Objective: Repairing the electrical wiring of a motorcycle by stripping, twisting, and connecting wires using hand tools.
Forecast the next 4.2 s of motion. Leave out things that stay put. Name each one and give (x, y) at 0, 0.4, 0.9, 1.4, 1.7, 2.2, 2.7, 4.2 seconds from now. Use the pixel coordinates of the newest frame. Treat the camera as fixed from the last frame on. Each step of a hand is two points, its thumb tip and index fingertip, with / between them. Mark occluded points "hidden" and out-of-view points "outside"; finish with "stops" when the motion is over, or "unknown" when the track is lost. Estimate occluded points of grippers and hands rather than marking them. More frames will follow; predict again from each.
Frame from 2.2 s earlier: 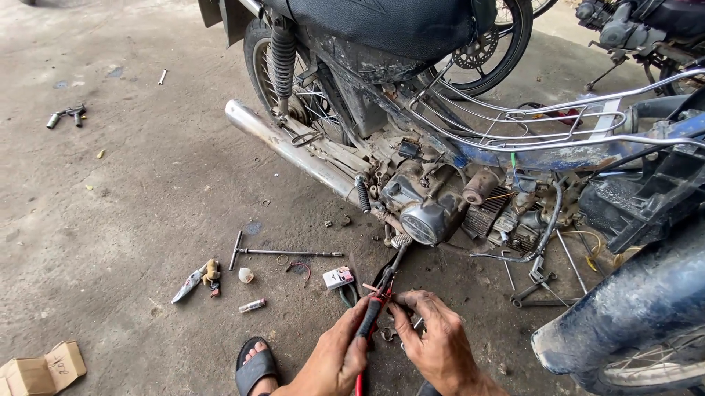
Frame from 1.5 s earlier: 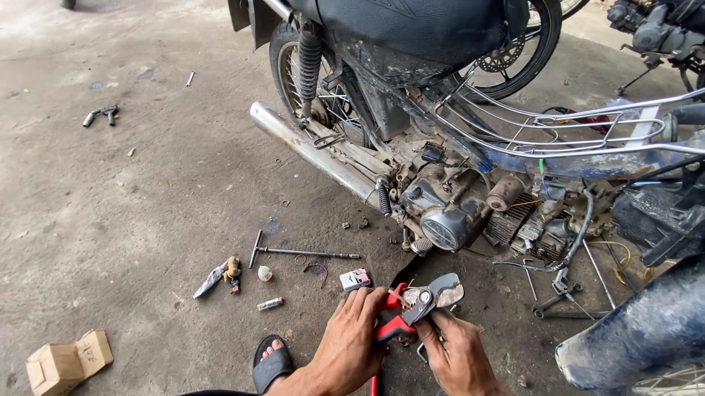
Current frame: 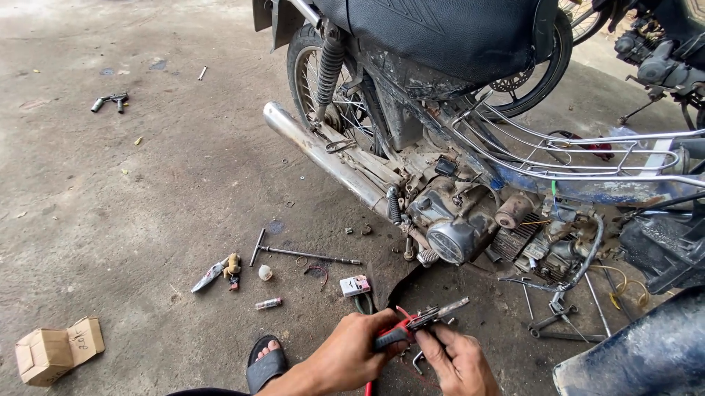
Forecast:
red-and-gray wire stripping pliers: (413, 322) (407, 340) (408, 360) (410, 375) (418, 354) (407, 333) (407, 333) (379, 339)
short red electrical wire: (409, 317) (416, 349) (422, 375) outside (426, 354) (418, 384) (407, 386) (401, 395)
left hand: (398, 347)/(398, 335) (403, 376)/(406, 371) outside/(406, 391) outside (407, 387)/(403, 377) (403, 359)/(408, 345) (381, 361)/(386, 338) (389, 370)/(386, 358)
right hand: (421, 339)/(412, 335) (423, 361)/(410, 351) (428, 383)/(418, 377) outside/(417, 395) (439, 380)/(434, 362) (421, 357)/(421, 335) (415, 347)/(408, 348) (411, 368)/(397, 358)

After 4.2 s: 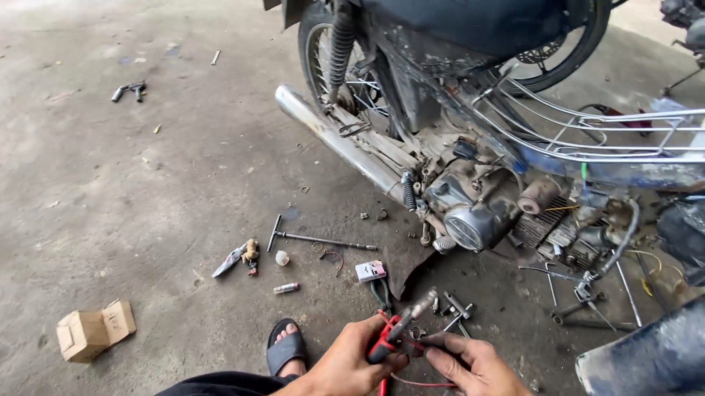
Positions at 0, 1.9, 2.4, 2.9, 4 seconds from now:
red-and-gray wire stripping pliers: (397, 328) hidden hidden (409, 353) (424, 384)
short red electrical wire: (419, 382) hidden hidden (458, 361) outside

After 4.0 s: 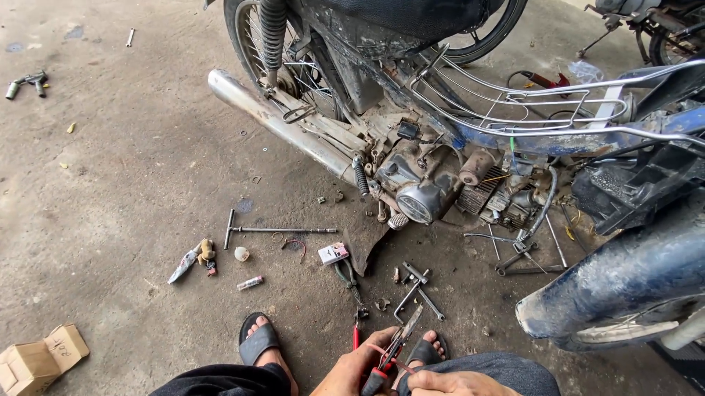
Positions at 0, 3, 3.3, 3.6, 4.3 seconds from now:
red-and-gray wire stripping pliers: (390, 354) hidden (301, 317) (321, 320) (321, 320)
short red electrical wire: (403, 366) (516, 305) (497, 309) (477, 303) (480, 286)
right hand: outside/(406, 389) (597, 304)/(572, 315) (576, 304)/(553, 320) (549, 300)/(523, 300) (482, 270)/(470, 256)

